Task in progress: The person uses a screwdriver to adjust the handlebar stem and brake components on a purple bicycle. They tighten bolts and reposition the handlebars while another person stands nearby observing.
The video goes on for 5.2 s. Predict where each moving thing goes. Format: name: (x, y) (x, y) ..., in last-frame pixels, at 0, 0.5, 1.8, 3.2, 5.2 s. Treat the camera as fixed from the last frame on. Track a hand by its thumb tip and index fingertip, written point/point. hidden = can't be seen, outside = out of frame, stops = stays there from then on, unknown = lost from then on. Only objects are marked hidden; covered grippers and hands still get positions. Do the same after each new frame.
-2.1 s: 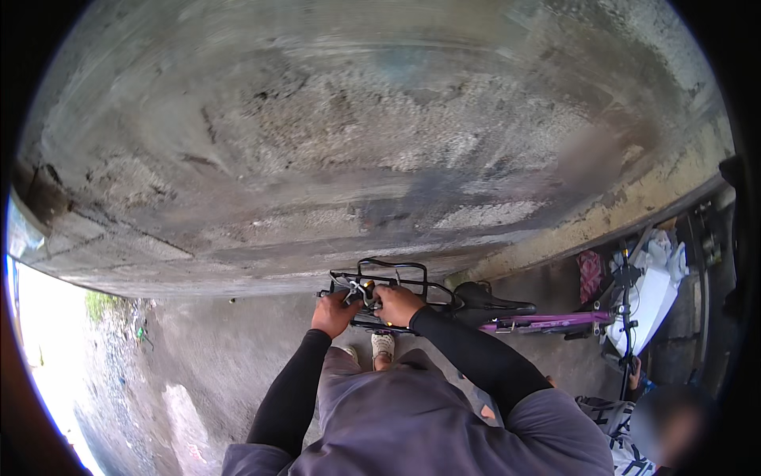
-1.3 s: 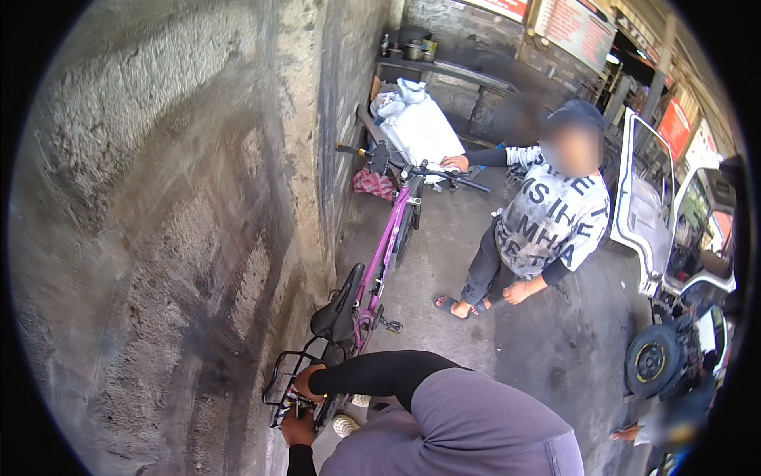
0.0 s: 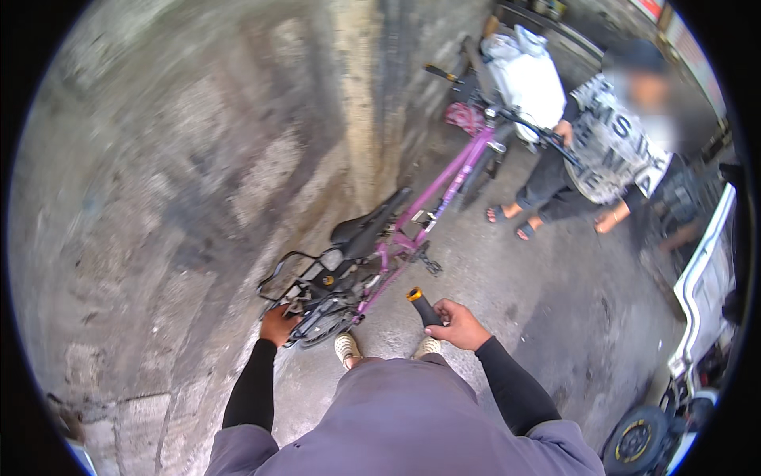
black handlebar grip with gold ends: (423, 308) (506, 288) (577, 191) (548, 198) (550, 199)
silver T-handle socket wrench: hidden (253, 341) (508, 134) (536, 175) (521, 158)
left hand: (299, 319)/(295, 309) (255, 344)/(250, 351) (516, 135)/(512, 141) (547, 186)/(540, 190) (533, 159)/(527, 164)
right hand: (426, 330)/(433, 315) (506, 298)/(498, 297) (584, 193)/(578, 195) (581, 191)/(575, 176) (562, 193)/(549, 198)

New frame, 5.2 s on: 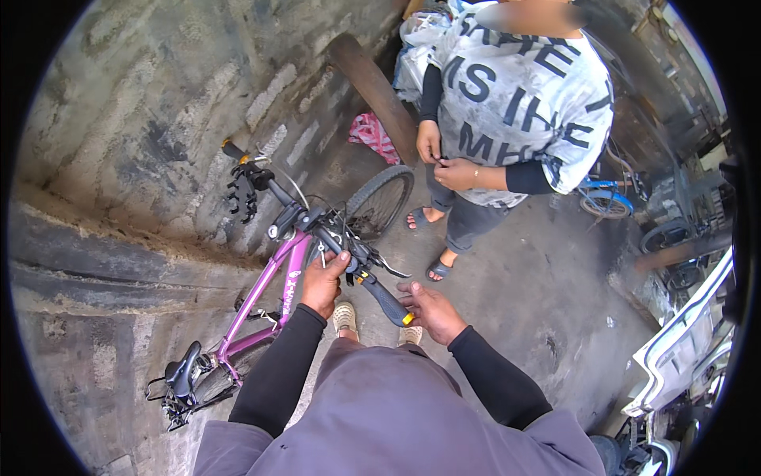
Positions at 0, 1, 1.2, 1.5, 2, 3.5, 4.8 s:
black handlebar grip with gold ends: (388, 301) (369, 291) (375, 293) (378, 292) (384, 295) (379, 303) (382, 280)
silver T-handle socket wrench: (323, 257) hidden hidden hidden (335, 273) hidden (364, 325)
left hand: (346, 250)/(342, 258) (324, 235)/(317, 254) (325, 237)/(319, 254) (327, 239)/(324, 262) (347, 275)/(342, 276) (335, 289)/(338, 286) (370, 332)/(381, 326)
right hand: (407, 290)/(397, 291) (389, 307)/(375, 301) (392, 310)/(381, 297) (393, 310)/(382, 300) (397, 322)/(392, 303) (397, 333)/(393, 305) (414, 294)/(421, 294)

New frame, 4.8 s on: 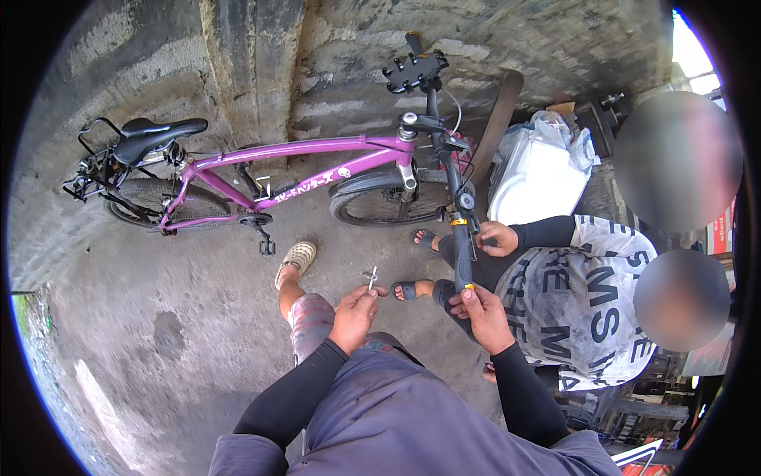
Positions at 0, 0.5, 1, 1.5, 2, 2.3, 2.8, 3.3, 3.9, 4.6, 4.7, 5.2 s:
black handlebar grip with gold ends: (464, 253) (455, 262) (455, 262) (455, 262) (455, 262) (453, 265) (457, 264) (454, 264) (465, 266) stops
silver T-handle socket wrench: (371, 280) (434, 338) (444, 336) (451, 339) (445, 348) (430, 347) hidden hidden (428, 346) (481, 327) (477, 324) (462, 348)
small silver socket bit: hidden hidden hidden hidden hidden hidden hidden hidden hidden (473, 319) (470, 318) (447, 354)
left hand: (373, 291)/(384, 293) (427, 344)/(422, 343) (421, 350)/(419, 340) (396, 244)/(404, 209) (416, 175)/(417, 159) (428, 257)/(416, 264) (431, 251)/(424, 261) (430, 253)/(420, 261) (423, 289)/(423, 233) (441, 309)/(447, 286) (445, 319)/(449, 299) (461, 361)/(450, 352)
right hand: (466, 288)/(454, 295) (434, 342)/(423, 344) (453, 336)/(443, 329) (453, 334)/(445, 332) (446, 345)/(438, 340) (426, 347)/(434, 314) (412, 335)/(437, 288) (416, 335)/(434, 294) (431, 348)/(434, 325) (481, 328)/(477, 317) (474, 328)/(470, 314) (468, 350)/(459, 339)

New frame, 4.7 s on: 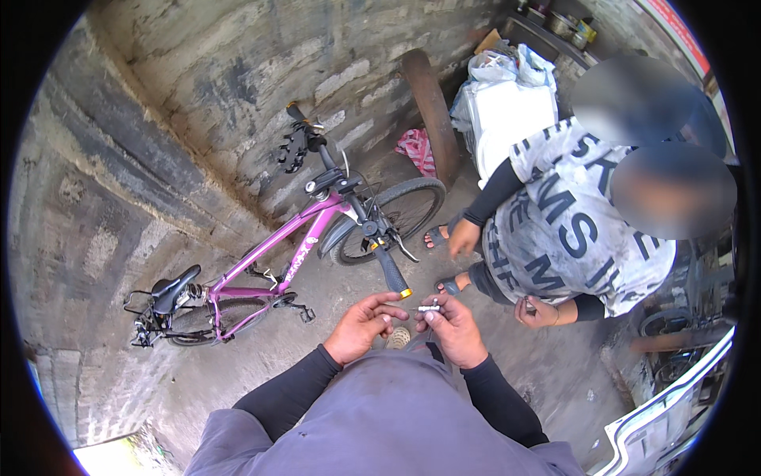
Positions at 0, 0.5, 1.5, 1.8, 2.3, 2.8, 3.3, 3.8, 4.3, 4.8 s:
silver T-handle socket wrench: (429, 311) (426, 335) (410, 412) (430, 418) (458, 407) (479, 399) (405, 446) (323, 448) (295, 380) (280, 331)
small silver socket bit: (420, 308) (413, 345) (398, 411) (411, 414) (432, 417) (451, 419) (397, 455) (316, 459) hidden hidden
left hand: (394, 319)/(399, 300) (428, 346)/(418, 342) (388, 409)/(409, 415) (386, 427)/(400, 424) (442, 423)/(438, 417) (451, 418)/(448, 414) (394, 454)/(392, 456) (321, 454)/(309, 451) (328, 471)/(316, 473) (263, 421)/(254, 415)
right hand: (426, 315)/(420, 304) (430, 335)/(424, 328) (419, 420)/(410, 406) (425, 427)/(417, 419) (445, 420)/(444, 413) (479, 403)/(468, 396) (406, 445)/(401, 441) (316, 450)/(315, 450) (272, 320)/(269, 301) (278, 335)/(283, 337)

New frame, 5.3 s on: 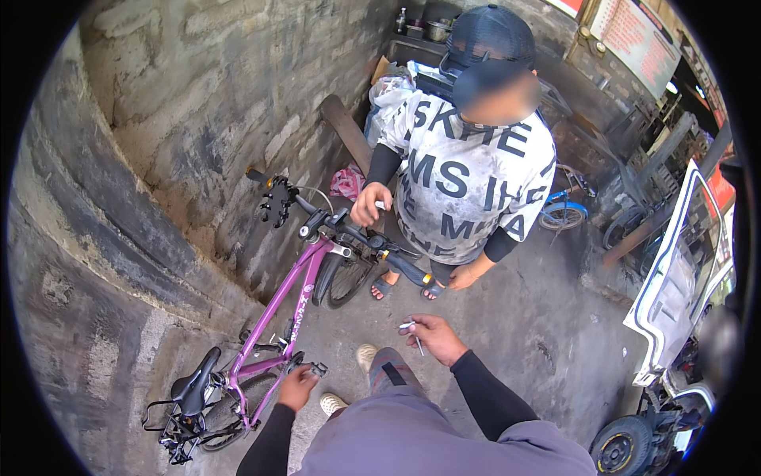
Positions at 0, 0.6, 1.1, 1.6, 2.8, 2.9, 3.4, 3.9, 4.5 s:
silver T-handle socket wrench: (413, 333) (447, 285) (444, 259) (461, 307) (362, 363) (343, 366) (320, 353) (316, 345) (320, 353)
small silver socket bit: hidden hidden hidden (408, 390) hidden hidden hidden (268, 423) (260, 421)
small silver socket bit: (403, 326) (440, 280) (438, 250) (452, 305) (359, 368) (339, 370) (266, 409) (259, 410) (255, 410)
left hand: (317, 380)/(309, 372) (390, 278)/(394, 278) (364, 355)/(363, 358) (392, 396)/(390, 378) (361, 369)/(359, 366) (337, 373)/(337, 371) (262, 411)/(261, 412) (252, 411)/(255, 402) (230, 414)/(250, 394)
right hand: (408, 329)/(399, 326) (447, 280)/(438, 278) (445, 249)/(438, 248) (460, 299)/(450, 301) (364, 363)/(357, 363) (344, 361)/(337, 359) (318, 353)/(314, 351) (313, 345)/(309, 343) (319, 357)/(315, 352)

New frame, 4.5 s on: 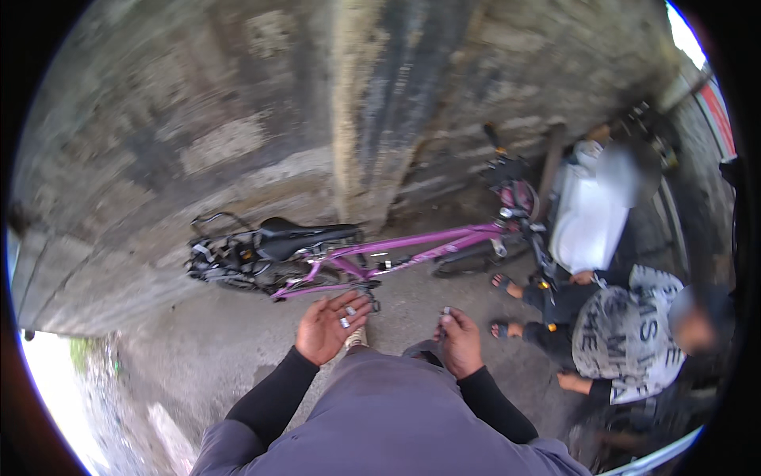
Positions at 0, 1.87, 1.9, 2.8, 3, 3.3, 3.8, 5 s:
silver T-handle socket wrench: (445, 315) (360, 341) (359, 341) (343, 329) (354, 334) (373, 341) (410, 355) (569, 389)
black-handled screwdriver: hidden hidden hidden (211, 237) (225, 261) (253, 306) (368, 337) (551, 371)
left hand: (325, 295)/(358, 293) (236, 250)/(232, 247) (242, 249)/(236, 247) (188, 226)/(192, 224) (191, 244)/(196, 239) (228, 294)/(229, 294) (330, 325)/(336, 322) (537, 354)/(534, 356)
right hand: (444, 318)/(439, 310) (351, 340)/(356, 343) (350, 340)/(354, 342) (332, 326)/(338, 316) (254, 304)/(264, 271) (260, 322)/(267, 302) (401, 361)/(401, 342) (565, 383)/(566, 370)

